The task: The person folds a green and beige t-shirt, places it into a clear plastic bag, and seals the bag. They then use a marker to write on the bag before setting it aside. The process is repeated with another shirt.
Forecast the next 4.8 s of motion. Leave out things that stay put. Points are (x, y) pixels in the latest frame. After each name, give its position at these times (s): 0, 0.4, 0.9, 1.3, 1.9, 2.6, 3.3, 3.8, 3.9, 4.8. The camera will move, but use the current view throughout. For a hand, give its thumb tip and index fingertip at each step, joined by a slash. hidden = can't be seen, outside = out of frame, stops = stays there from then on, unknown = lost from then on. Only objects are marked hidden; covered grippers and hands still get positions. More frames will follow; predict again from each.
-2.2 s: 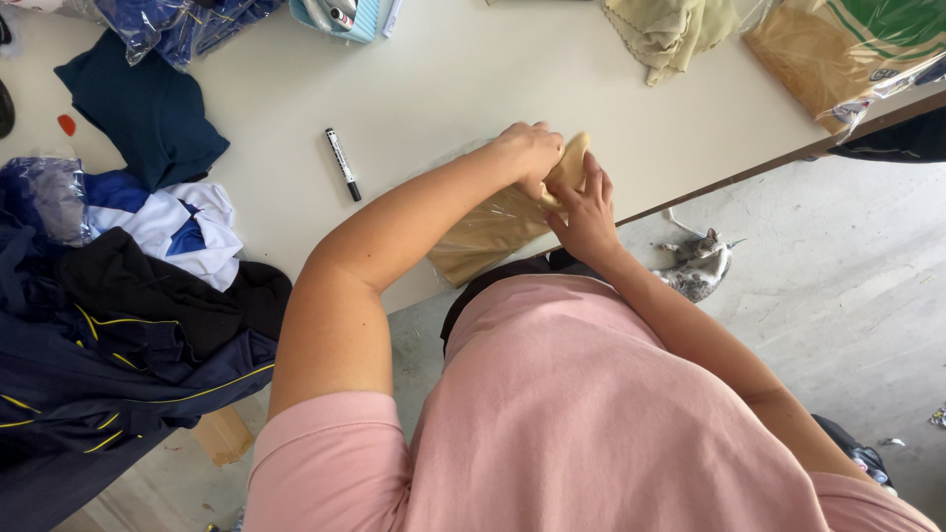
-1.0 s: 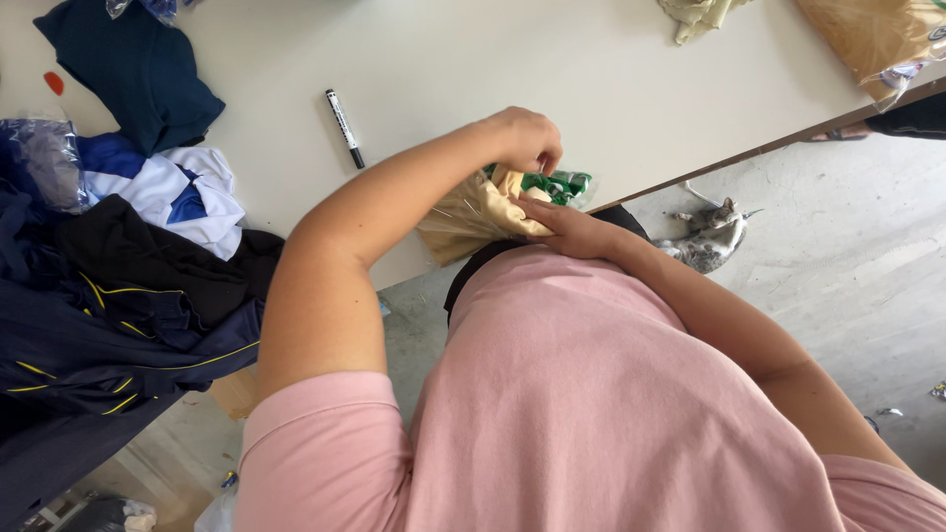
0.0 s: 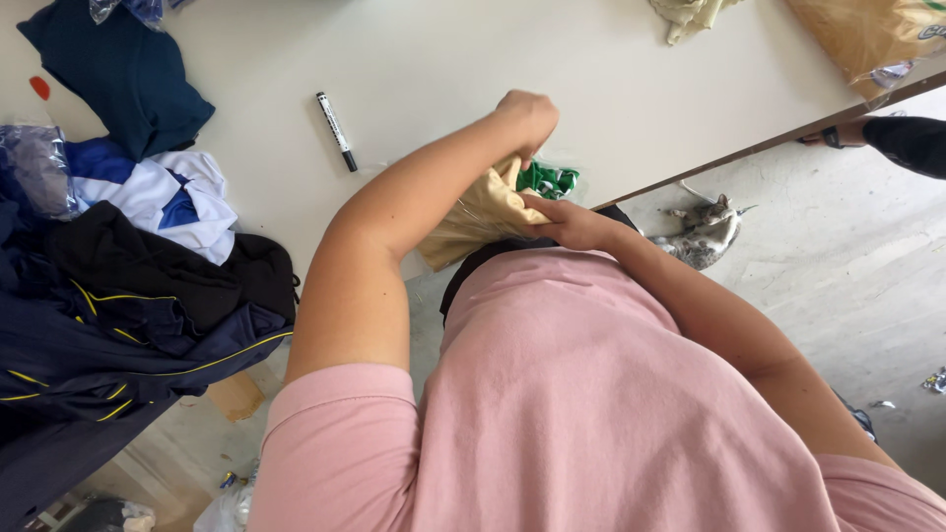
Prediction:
green and beige t-shirt: (488, 207) (506, 181) (492, 185) (459, 143) (492, 110) (498, 113) (478, 124) (560, 132) (592, 121) (590, 101)
clear plastic bag: (480, 211) (491, 179) (479, 182) (450, 142) (484, 117) (489, 131) (472, 132) (448, 171) (457, 178) (462, 196)
left hand: (521, 160)/(527, 148) (573, 84)/(575, 70) (527, 111)/(527, 109) (564, 112)/(564, 110) (525, 198)/(494, 185) (547, 215)/(524, 202) (387, 150)/(383, 141) (391, 213)/(389, 215) (394, 237)/(393, 239) (591, 53)/(562, 28)
right hand: (531, 231)/(518, 196) (578, 174)/(560, 159) (557, 169)/(544, 162) (545, 162)/(529, 154) (567, 136)/(543, 135) (563, 142)/(573, 139) (537, 147)/(549, 128) (622, 109)/(626, 82) (648, 92)/(648, 60) (646, 115)/(639, 124)

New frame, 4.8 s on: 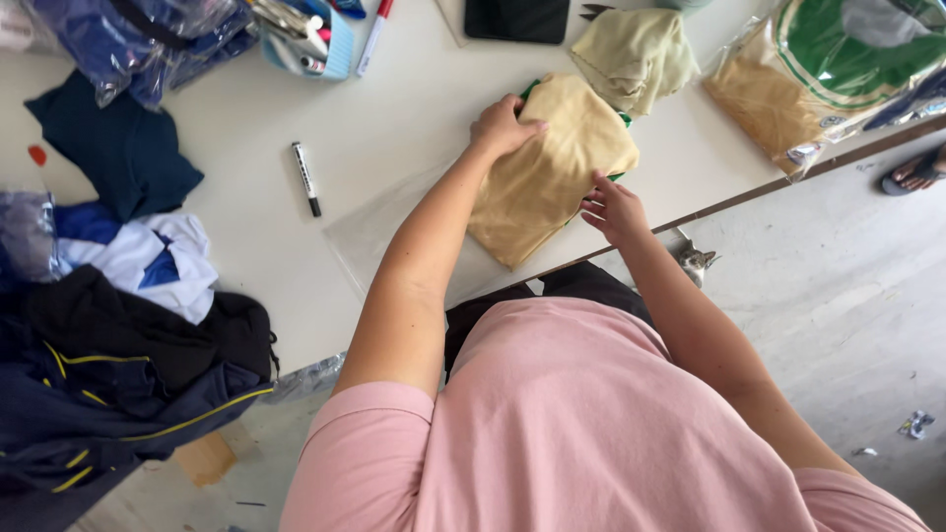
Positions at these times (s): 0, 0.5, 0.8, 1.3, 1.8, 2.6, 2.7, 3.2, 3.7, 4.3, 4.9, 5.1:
green and beige t-shirt: (550, 166) (550, 155) (550, 157) (567, 177) (545, 192) (529, 193) (527, 194) (532, 202) (523, 220) (523, 224) (501, 226) (491, 222)
left hand: (547, 127)/(521, 106) (547, 102)/(528, 96) (553, 114)/(549, 101) (536, 190)/(533, 167) (419, 259)/(422, 236) (450, 237)/(430, 221) (448, 239)/(431, 226) (442, 240)/(435, 211) (549, 275)/(561, 229) (576, 283)/(611, 264) (595, 243)/(594, 225) (552, 247)/(550, 213)
right hand: (599, 176)/(595, 184) (601, 165)/(612, 164) (613, 159)/(603, 154) (588, 206)/(572, 199) (495, 334)/(487, 296) (568, 136)/(582, 121) (567, 146)/(580, 133) (492, 287)/(484, 268) (554, 361)/(553, 300) (778, 350)/(837, 363) (734, 171)/(777, 143) (666, 177)/(708, 156)

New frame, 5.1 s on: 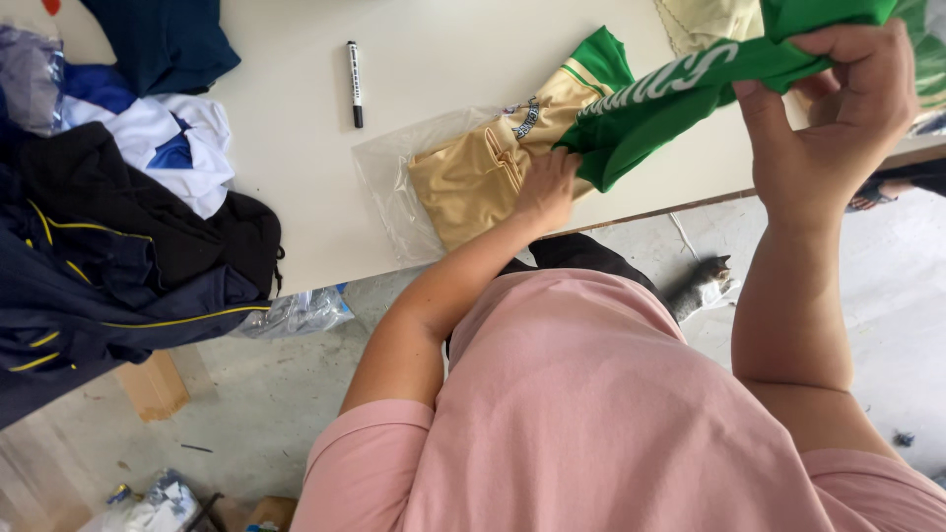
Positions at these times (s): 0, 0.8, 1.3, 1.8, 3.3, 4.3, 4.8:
green and beige t-shirt: (529, 145) (544, 162) (555, 171) (549, 160) (582, 140) (608, 116) (610, 122)
left hand: (573, 197)/(578, 160) (488, 207)/(491, 210) (427, 273)/(448, 266) (484, 247)/(491, 250) (597, 58)/(595, 29) (561, 91)/(547, 69) (537, 141)/(531, 92)
right hand: (753, 89)/(810, 63) (806, 82)/(843, 63) (488, 247)/(500, 218) (634, 115)/(642, 85) (663, 127)/(663, 113) (619, 169)/(616, 175) (620, 165)/(642, 174)

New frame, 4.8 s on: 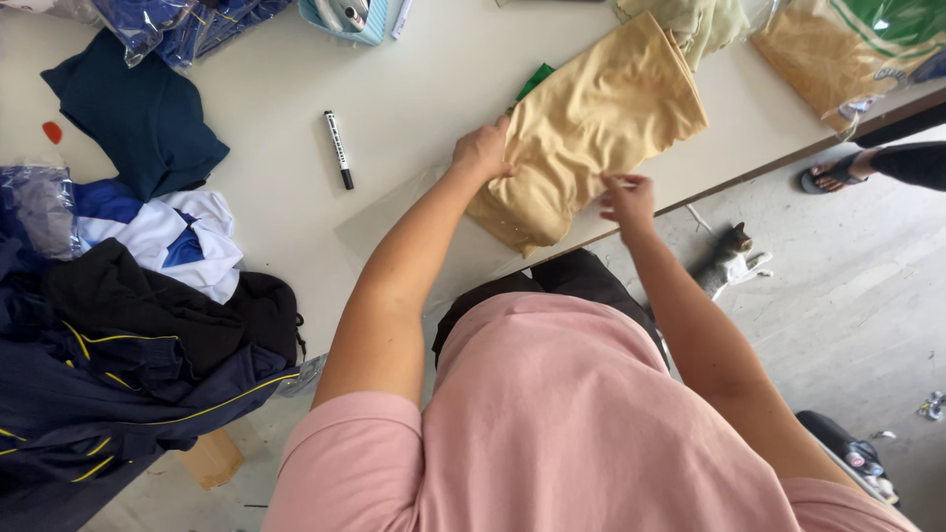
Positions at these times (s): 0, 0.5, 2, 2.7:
green and beige t-shirt: (584, 136) (603, 121) (590, 157) (536, 178)
clear plastic bag: (455, 236) (442, 245) (387, 235) (387, 235)
left hand: (516, 169)/(501, 122) (464, 243)/(420, 222) (461, 227)/(460, 206) (381, 306)/(358, 292)
right hand: (602, 175)/(626, 178) (640, 129)/(649, 131) (536, 261)/(527, 244) (653, 110)/(673, 93)

